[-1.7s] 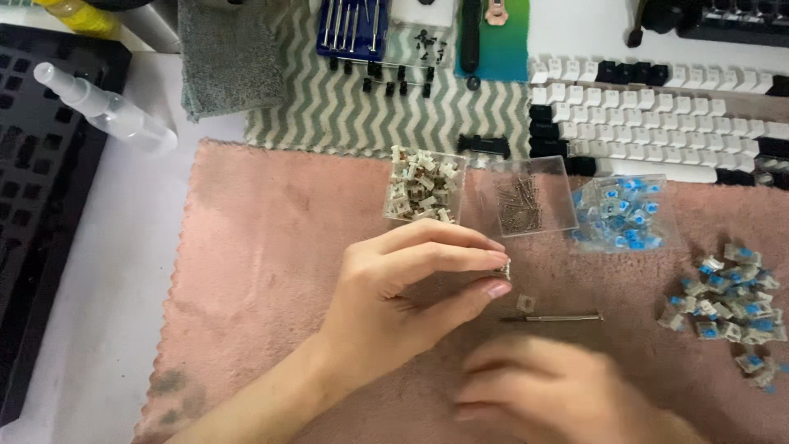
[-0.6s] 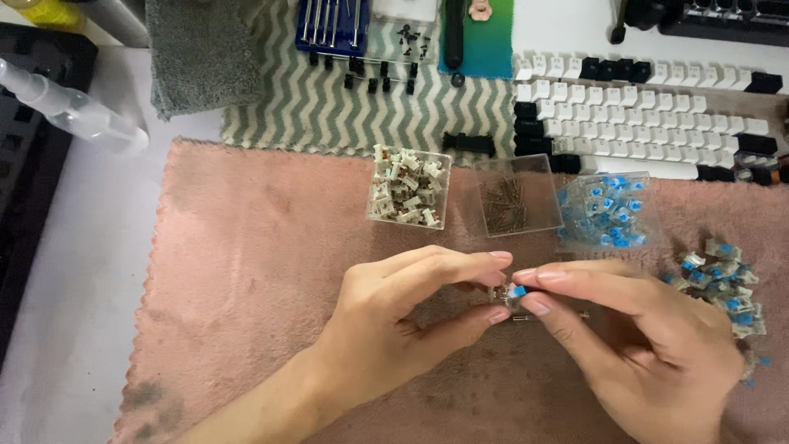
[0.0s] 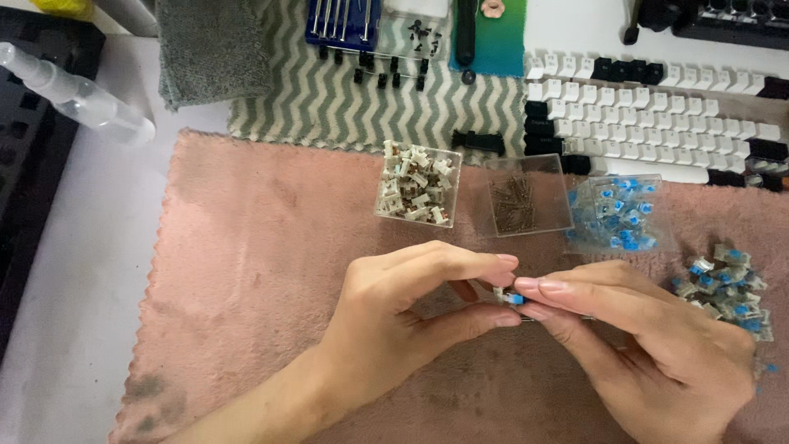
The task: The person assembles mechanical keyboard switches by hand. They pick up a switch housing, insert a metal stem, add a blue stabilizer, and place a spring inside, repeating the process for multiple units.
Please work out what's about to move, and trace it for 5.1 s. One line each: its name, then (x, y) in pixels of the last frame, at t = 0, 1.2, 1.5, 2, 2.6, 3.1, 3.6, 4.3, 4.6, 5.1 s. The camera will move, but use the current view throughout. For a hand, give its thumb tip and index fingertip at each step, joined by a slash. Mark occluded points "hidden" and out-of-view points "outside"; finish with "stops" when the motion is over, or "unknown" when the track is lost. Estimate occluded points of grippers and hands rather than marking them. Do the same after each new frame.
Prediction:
white switch bottom housing: (502, 294) (507, 281) (508, 283) (506, 281) (507, 284) (510, 288) (517, 299) (508, 314) (517, 324) (523, 307)
blue switch stem: (515, 298) (510, 286) (510, 288) (507, 286) (509, 288) (509, 291) (515, 304) (522, 320) (533, 328) (540, 308)
clear switch top housing: (522, 303) (522, 303) (541, 299) (574, 291) (544, 296) (547, 293) (526, 299) (520, 318) (529, 326) (536, 307)
left hand: (514, 321)/(509, 270) (505, 303)/(502, 251) (505, 304)/(502, 253) (503, 304)/(500, 250) (504, 305)/(501, 255) (507, 302)/(509, 270) (515, 311)/(522, 262) (511, 327)/(518, 244) (514, 329)/(518, 242) (517, 324)/(525, 298)
right hand: (521, 309)/(540, 283) (587, 328)/(562, 287) (524, 320)/(520, 303) (574, 319)/(576, 280) (536, 323)/(546, 292) (548, 317)/(553, 286) (524, 319)/(524, 297) (542, 321)/(516, 307) (539, 326)/(521, 314) (536, 317)/(532, 297)

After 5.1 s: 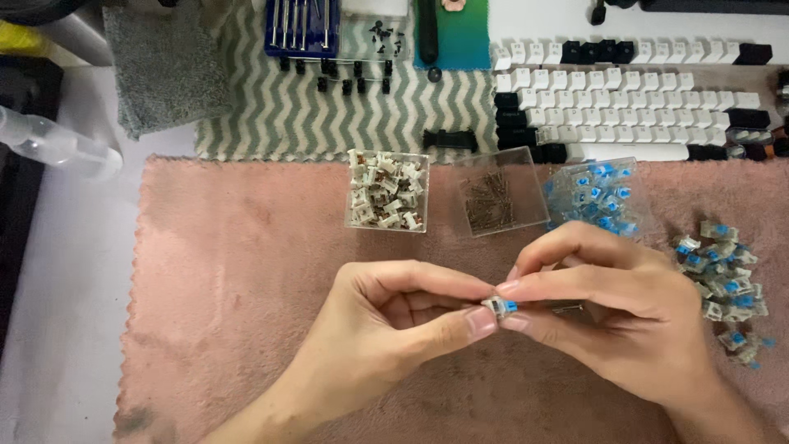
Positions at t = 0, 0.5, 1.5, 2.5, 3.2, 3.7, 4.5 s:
white switch bottom housing: (493, 307) (490, 309) (472, 294) (505, 318) (499, 336) (527, 313) hidden
blue switch stem: (510, 306) (507, 311) (489, 290) (521, 314) (512, 339) (552, 303) hidden
clear switch top housing: (503, 307) (500, 311) (481, 292) (515, 318) (507, 339) (541, 310) hidden
left hand: (486, 326)/(494, 298) (486, 329)/(484, 297) (477, 309)/(451, 237) (487, 323)/(481, 241) (497, 353)/(500, 270) (500, 353)/(483, 233) (315, 167)/(315, 145)
right hand: (510, 315)/(503, 296) (507, 319)/(501, 297) (534, 298)/(519, 282) (506, 319)/(505, 293) (511, 343)/(497, 314) (541, 317)/(533, 287) (623, 219)/(591, 185)

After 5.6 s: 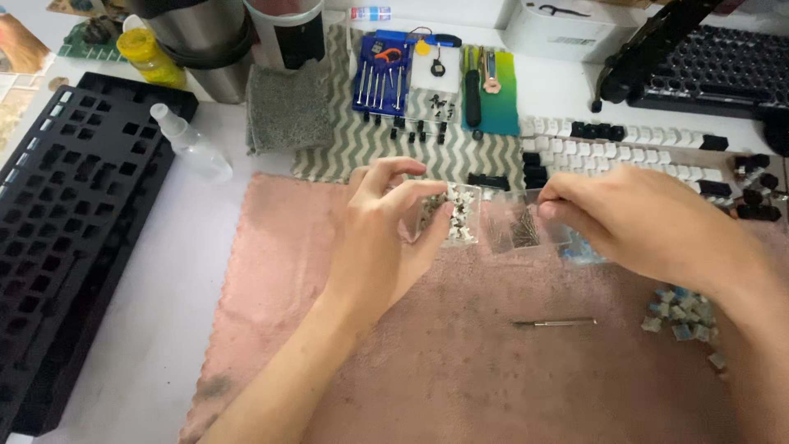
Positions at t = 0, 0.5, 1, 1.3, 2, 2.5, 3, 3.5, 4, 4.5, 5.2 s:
white switch bottom housing: hidden (452, 205) (513, 306) (508, 305) (510, 294) (512, 286) (517, 291) (517, 295) (505, 284) (504, 281) (523, 297)
small metal spring: hidden (565, 239) (525, 307) (524, 301) (519, 293) (514, 286) (520, 292) (519, 294) (509, 285) (506, 280) (526, 297)
clear switch top with blue stem: hidden hidden hidden hidden hidden hidden hidden hidden (589, 288) (553, 304) (551, 302)
left hand: (449, 209)/(447, 194) (451, 209)/(462, 190) (546, 317)/(539, 311) (535, 309)/(535, 311) (505, 319)/(515, 312) (512, 306)/(525, 269) (521, 307)/(524, 288) (523, 310)/(521, 293) (513, 299)/(515, 279) (511, 293)/(511, 279) (531, 307)/(534, 289)
right hand: (549, 210)/(572, 229) (578, 242)/(565, 263) (540, 312)/(525, 313) (535, 315)/(524, 307) (599, 277)/(592, 260) (603, 241)/(598, 216) (623, 241)/(620, 235) (613, 238)/(611, 234) (607, 313)/(589, 291) (558, 313)/(539, 290) (556, 315)/(544, 277)

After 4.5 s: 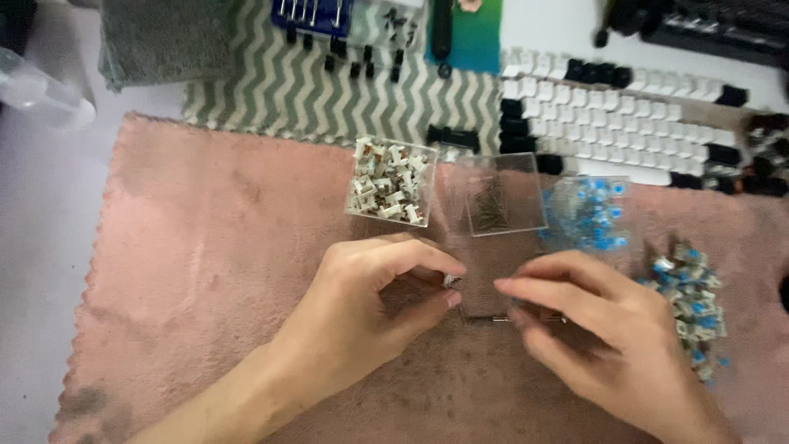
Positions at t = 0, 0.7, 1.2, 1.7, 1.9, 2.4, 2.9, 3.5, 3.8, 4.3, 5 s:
white switch bottom housing: (451, 281) (476, 297) (477, 303) (466, 294) (471, 295) (480, 294) (505, 299) (507, 314) (510, 327) (508, 321) (502, 314)
small metal spring: (454, 280) (479, 297) (481, 303) (469, 294) (475, 295) (484, 293) (507, 298) (521, 317) (515, 327) (516, 323) (517, 317)
clear switch top with blue stem: (513, 302) (512, 296) (500, 295) (494, 295) (494, 293) (512, 293) (529, 314) (526, 322) (519, 328) (520, 324) (529, 321)
left hand: (459, 296)/(460, 280) (484, 311)/(490, 287) (484, 319)/(491, 292) (471, 308)/(482, 279) (478, 314)/(486, 280) (487, 318)/(479, 296) (494, 310)/(500, 303) (503, 350)/(511, 300) (509, 350)/(515, 321) (504, 351)/(514, 312) (503, 347)/(502, 309)
right hand: (518, 312)/(498, 285) (516, 310)/(507, 265) (503, 310)/(493, 276) (498, 306)/(486, 278) (499, 304)/(492, 280) (516, 311)/(512, 281) (528, 330)/(529, 303) (522, 341)/(535, 311) (516, 342)/(523, 319) (524, 335)/(518, 309) (527, 331)/(528, 304)

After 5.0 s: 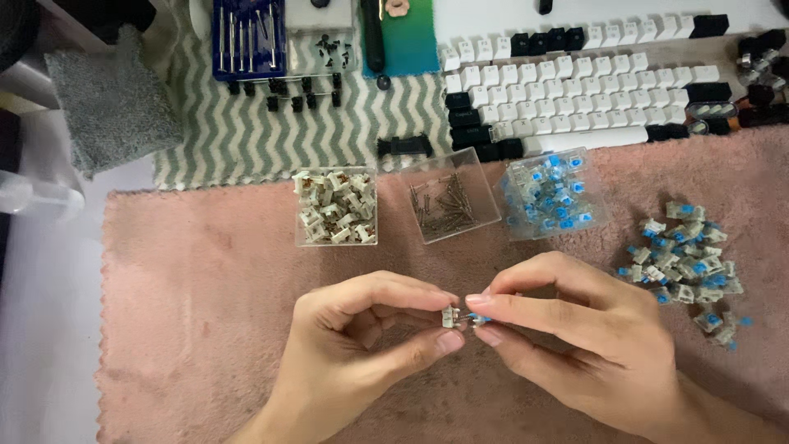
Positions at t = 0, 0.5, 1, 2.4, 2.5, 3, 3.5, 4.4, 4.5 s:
white switch bottom housing: (449, 317) (451, 321) (457, 332) (457, 336) (457, 337) (462, 322) (462, 329) (461, 351) (461, 351)
clear switch top with blue stem: (480, 318) (476, 324) (470, 329) (468, 334) (468, 335) (477, 325) (475, 328) (474, 345) (475, 344)
left hand: (454, 350)/(446, 312) (457, 352)/(449, 315) (464, 355)/(455, 325) (449, 351)/(440, 293) (450, 352)/(441, 291) (455, 344)/(448, 300) (449, 352)/(449, 324) (449, 363)/(453, 342) (445, 366)/(453, 347)
right hand: (483, 328)/(472, 302) (481, 335)/(472, 312) (479, 346)/(469, 320) (485, 356)/(542, 328) (482, 358)/(539, 329) (488, 344)/(496, 306) (481, 341)/(476, 312) (486, 353)/(474, 326) (488, 351)/(479, 326)

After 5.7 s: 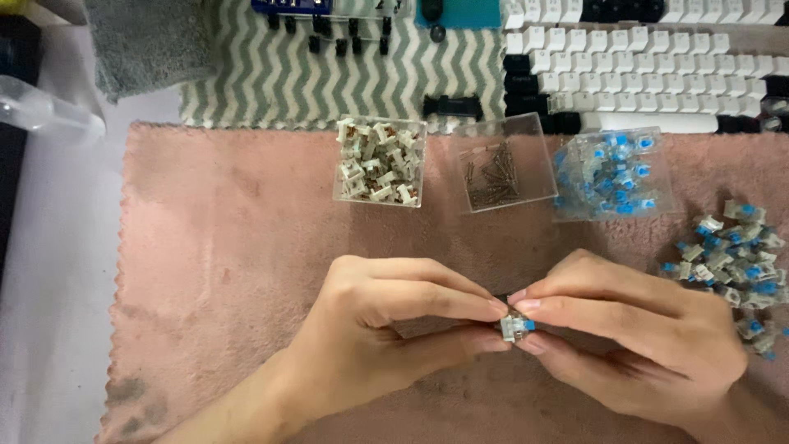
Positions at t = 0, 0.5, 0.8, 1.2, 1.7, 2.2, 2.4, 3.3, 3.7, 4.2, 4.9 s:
white switch bottom housing: (509, 328) (505, 327) (505, 330) (508, 328) (514, 344) (511, 306) (507, 304) (503, 322) (508, 337) (502, 341) (508, 332)
clear switch top with blue stem: (524, 326) (520, 326) (520, 328) (520, 326) (527, 341) (526, 304) (522, 305) (520, 323) (524, 336) (513, 339) (517, 327)
left hand: (498, 348)/(502, 317) (495, 348)/(502, 317) (496, 346)/(502, 319) (497, 346)/(501, 319) (500, 360)/(509, 329) (508, 345)/(514, 294) (507, 331)/(509, 294) (502, 342)/(498, 318) (497, 352)/(503, 334) (486, 353)/(494, 344) (500, 350)/(495, 323)
right hand: (522, 336)/(525, 304) (525, 335)/(521, 311) (524, 339)/(520, 312) (524, 342)/(523, 313) (530, 360)/(527, 326) (524, 317)/(530, 285) (525, 321)/(529, 291) (519, 335)/(522, 307) (524, 354)/(527, 320) (516, 357)/(512, 320) (522, 343)/(517, 315)

